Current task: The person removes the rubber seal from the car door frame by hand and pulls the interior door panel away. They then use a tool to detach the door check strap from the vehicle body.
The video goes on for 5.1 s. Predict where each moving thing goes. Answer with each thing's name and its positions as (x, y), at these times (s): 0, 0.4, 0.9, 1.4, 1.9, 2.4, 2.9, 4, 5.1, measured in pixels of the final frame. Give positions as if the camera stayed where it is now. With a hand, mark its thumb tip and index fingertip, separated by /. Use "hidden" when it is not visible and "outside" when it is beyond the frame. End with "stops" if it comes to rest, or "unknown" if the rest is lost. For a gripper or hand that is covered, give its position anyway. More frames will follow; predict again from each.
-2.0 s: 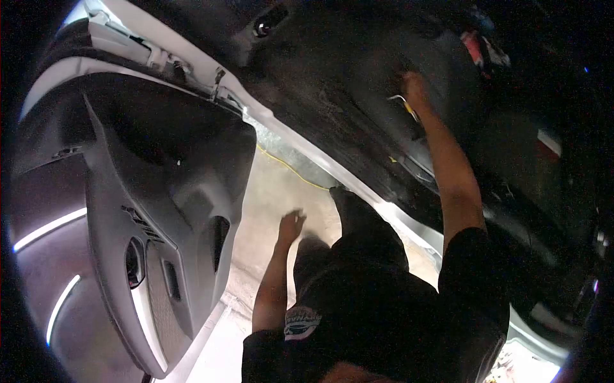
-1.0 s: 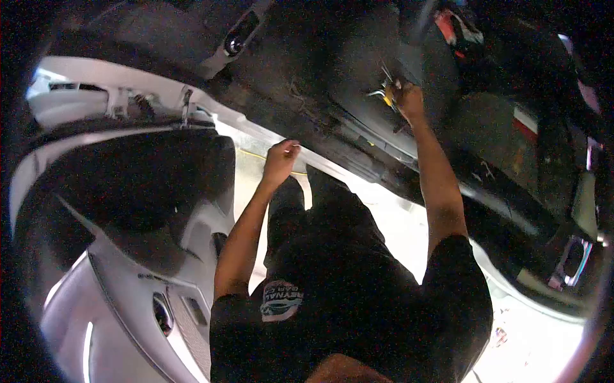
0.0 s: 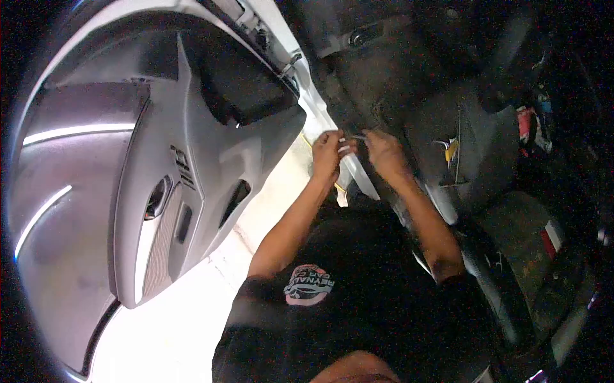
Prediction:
metal socket wrench: (358, 137) (355, 130) (345, 128) (330, 110) (319, 75) (313, 72) (304, 66) (302, 81) (302, 69)
small bolt: (342, 140) (330, 119) (325, 117) (313, 94) (307, 60) (303, 58) (301, 54) hidden hidden
left hand: (338, 132)/(342, 134) (318, 118)/(324, 118) (321, 118)/(324, 115) (310, 95)/(315, 94) (303, 61)/(311, 62) (296, 58)/(306, 61) (307, 68)/(302, 62) (284, 150)/(285, 141) (194, 215)/(187, 211)
right hand: (368, 143)/(364, 133) (372, 138)/(371, 131) (360, 138)/(362, 130) (339, 123)/(335, 121) (322, 83)/(321, 86) (315, 79)/(315, 84) (308, 79)/(309, 81) (306, 75)/(301, 83) (302, 75)/(302, 72)

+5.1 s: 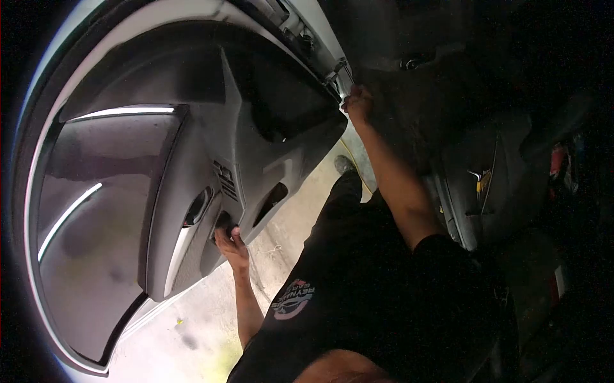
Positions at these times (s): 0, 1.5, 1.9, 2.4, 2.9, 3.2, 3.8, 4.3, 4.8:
metal socket wrench: (350, 84) (343, 73) (343, 74) (343, 73) (345, 72) (344, 73) hidden hidden (341, 74)
right hand: (349, 91)/(349, 88) (344, 81)/(345, 72) (341, 80)/(341, 81) (340, 79)/(339, 78) (345, 76)/(343, 74) (344, 75)/(341, 73) (340, 70)/(344, 70) stops

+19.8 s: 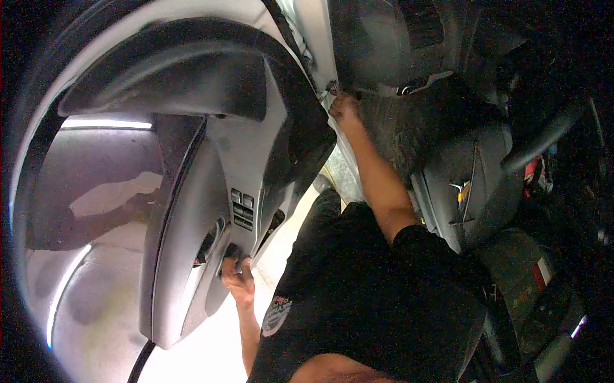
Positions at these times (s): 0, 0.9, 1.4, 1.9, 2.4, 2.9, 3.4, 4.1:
left hand: (246, 260)/(240, 258) (247, 259)/(240, 259) (246, 260)/(239, 259) (245, 259)/(238, 256) (246, 259)/(241, 258) (245, 259)/(241, 259) (245, 258)/(241, 257) (349, 129)/(347, 124)

